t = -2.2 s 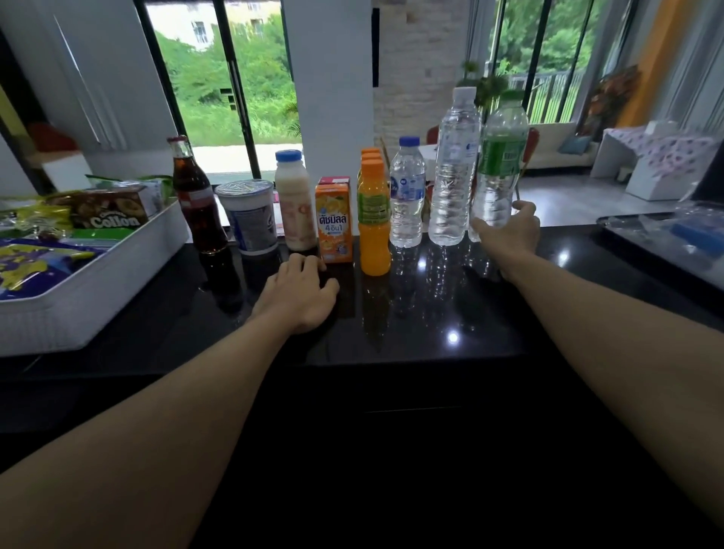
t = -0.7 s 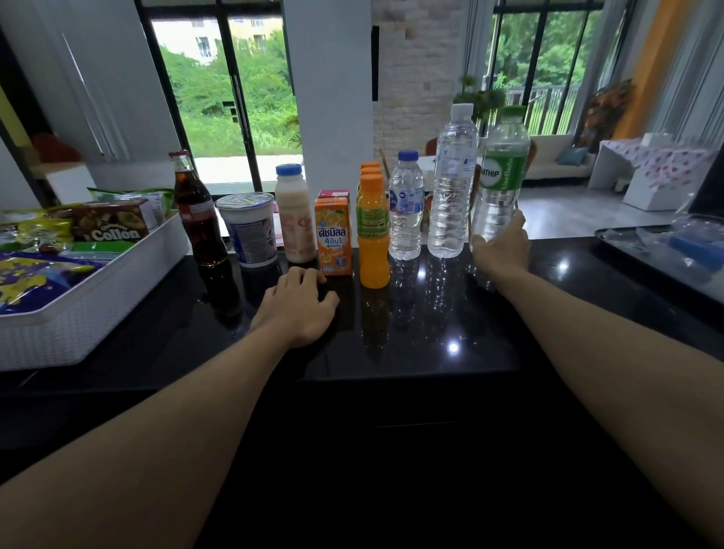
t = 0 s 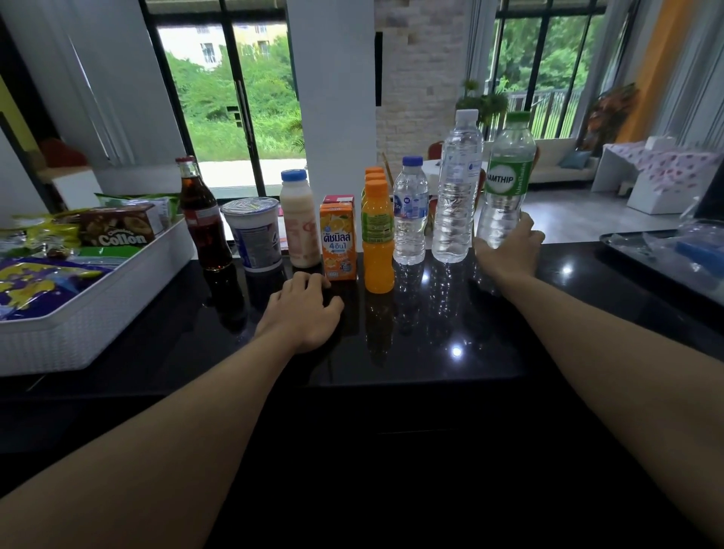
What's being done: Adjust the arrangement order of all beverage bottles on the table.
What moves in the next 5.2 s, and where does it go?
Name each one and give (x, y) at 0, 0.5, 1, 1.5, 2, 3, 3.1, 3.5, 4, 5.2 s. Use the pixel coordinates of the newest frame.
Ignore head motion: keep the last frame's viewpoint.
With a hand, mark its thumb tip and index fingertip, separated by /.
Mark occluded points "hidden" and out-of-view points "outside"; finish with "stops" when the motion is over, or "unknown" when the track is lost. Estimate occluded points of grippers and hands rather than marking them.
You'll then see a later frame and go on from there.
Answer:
right hand: (476, 240)/(512, 220) (473, 238)/(513, 220) (472, 239)/(512, 219) (474, 243)/(515, 220) (478, 247)/(524, 221) (456, 121)/(452, 112) (455, 118)/(454, 112) (464, 120)/(454, 113) (458, 119)/(454, 109) (443, 128)/(441, 102)

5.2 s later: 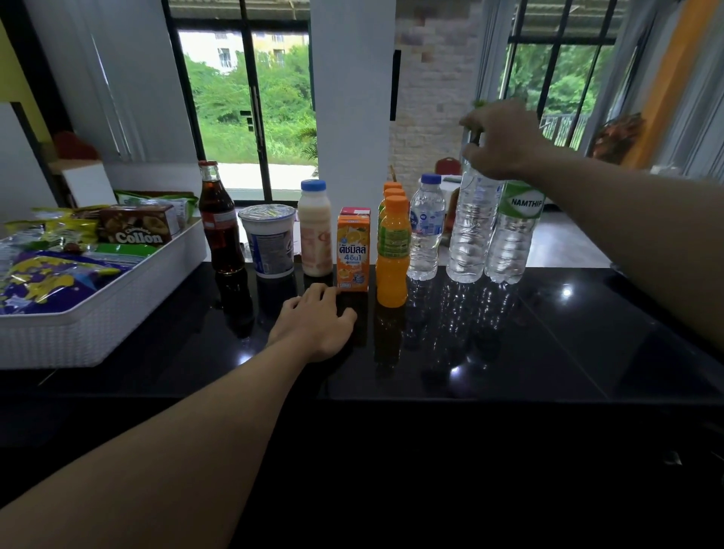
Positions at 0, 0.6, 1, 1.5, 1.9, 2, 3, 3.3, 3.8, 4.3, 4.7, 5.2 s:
left hand: (352, 304)/(337, 283) (351, 305)/(336, 283) (352, 304)/(337, 283) (351, 304)/(336, 283) (352, 305)/(337, 284) (352, 305)/(337, 283) (351, 304)/(337, 283) (350, 305)/(335, 288) (334, 308)/(328, 286) (273, 301)/(263, 283) (271, 301)/(266, 291) (271, 302)/(267, 290)
right hand: (465, 149)/(463, 124) (421, 179)/(418, 170) (425, 182)/(422, 173) (421, 182)/(421, 176) (418, 182)/(425, 181) (421, 183)/(422, 179) (423, 185)/(425, 171) (428, 183)/(429, 176) (409, 171)/(409, 159) (380, 171)/(395, 175) (386, 183)/(396, 182) (376, 180)/(395, 183)

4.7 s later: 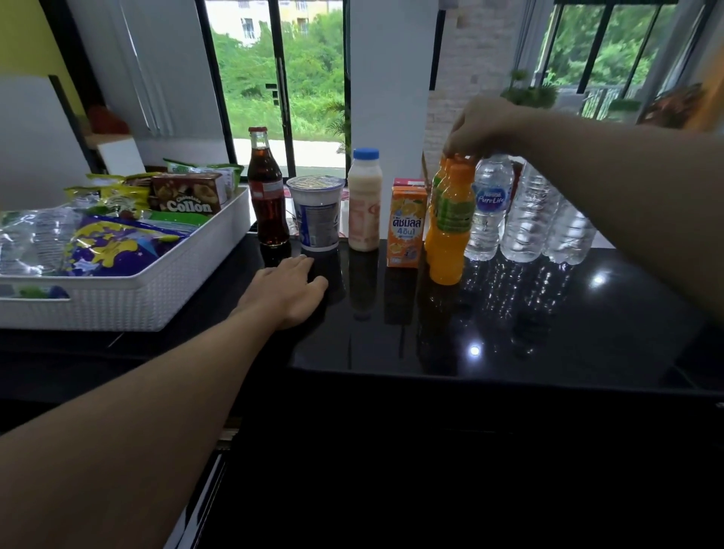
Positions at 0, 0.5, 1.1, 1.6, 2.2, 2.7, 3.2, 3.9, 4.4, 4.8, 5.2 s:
right hand: (446, 152)/(455, 151) (436, 148)/(456, 151) (455, 177)/(462, 167) (445, 177)/(459, 169) (427, 163)/(458, 157) (386, 189)/(394, 176) (392, 203)/(392, 185) (398, 196)/(392, 185) (401, 204)/(384, 187) (390, 204)/(394, 191) (407, 207)/(388, 192)

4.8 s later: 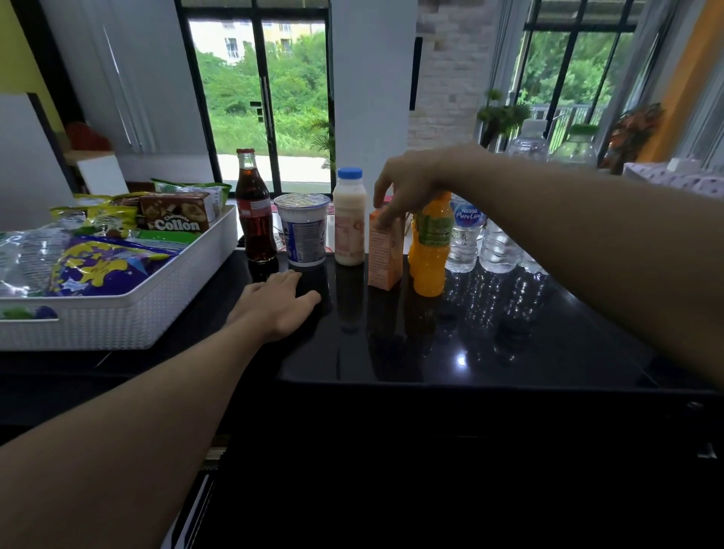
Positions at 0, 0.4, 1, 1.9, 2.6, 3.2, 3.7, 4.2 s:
blue-capped milk bottle: (350, 217) (350, 217) (350, 217) (350, 217) (350, 217) (345, 219) (341, 218) (323, 235)
left hand: (316, 290)/(298, 272) (316, 291)/(298, 271) (316, 290)/(298, 270) (317, 290)/(297, 271) (282, 291)/(277, 273) stops
right hand: (374, 221)/(377, 208) (390, 223)/(371, 209) (374, 222)/(376, 207) (379, 220)/(385, 205) (332, 181)/(336, 157) (350, 181)/(336, 171) (343, 181)/(341, 168) (318, 178)/(331, 156)

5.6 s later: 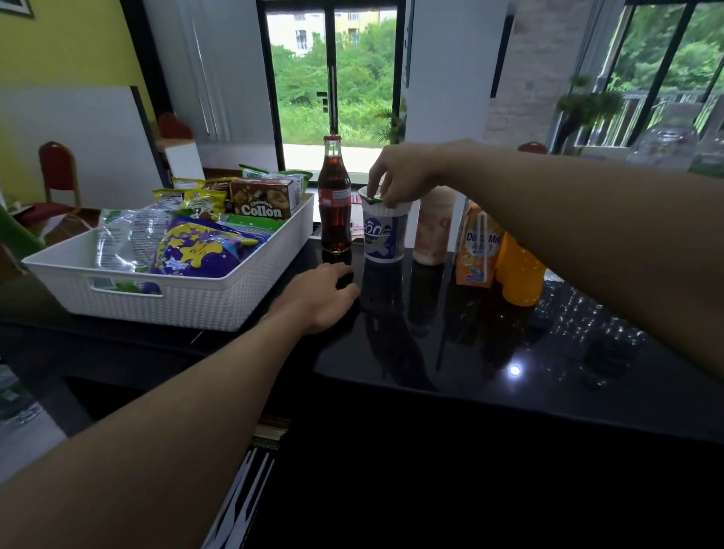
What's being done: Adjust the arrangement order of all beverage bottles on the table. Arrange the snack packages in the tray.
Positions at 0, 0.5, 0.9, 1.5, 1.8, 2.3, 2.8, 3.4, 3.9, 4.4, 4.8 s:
left hand: (356, 284)/(350, 265) (345, 286)/(347, 272) (333, 294)/(330, 273) (333, 295)/(330, 274) (332, 294)/(330, 274) (332, 294)/(330, 274) (332, 294)/(330, 275) (333, 294)/(331, 275) (333, 295)/(330, 274) (326, 292)/(326, 289) (299, 239)/(312, 230)
right hand: (386, 201)/(369, 196) (384, 202)/(377, 195) (353, 181)/(360, 169) (325, 154)/(341, 142) (319, 159)/(333, 140) (322, 164)/(335, 138) (319, 167)/(336, 156) (321, 173)/(339, 162) (320, 173)/(341, 165) (331, 164)/(359, 150) (349, 143)/(379, 121)

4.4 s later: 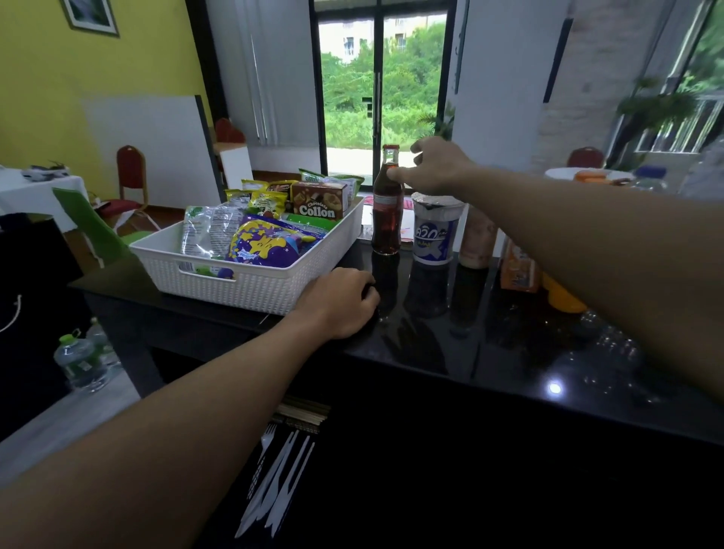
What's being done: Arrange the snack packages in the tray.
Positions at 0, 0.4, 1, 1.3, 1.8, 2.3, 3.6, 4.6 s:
purple corn snack bag: (269, 243) (269, 243) (269, 243) (264, 242) (255, 221) (259, 195) (271, 241) (275, 243)
left hand: (376, 287)/(376, 285) (360, 237)/(370, 230) (232, 222)/(239, 198) (249, 223)/(258, 208) (231, 198)/(244, 190) (246, 173)/(240, 174) (245, 202)/(250, 218) (252, 218)/(257, 207)
right hand: (388, 170)/(413, 157) (408, 152)/(435, 131) (300, 205)/(320, 204) (263, 240)/(297, 243) (270, 207)/(284, 200) (257, 234)/(263, 173) (276, 223)/(291, 230) (284, 216)/(301, 220)

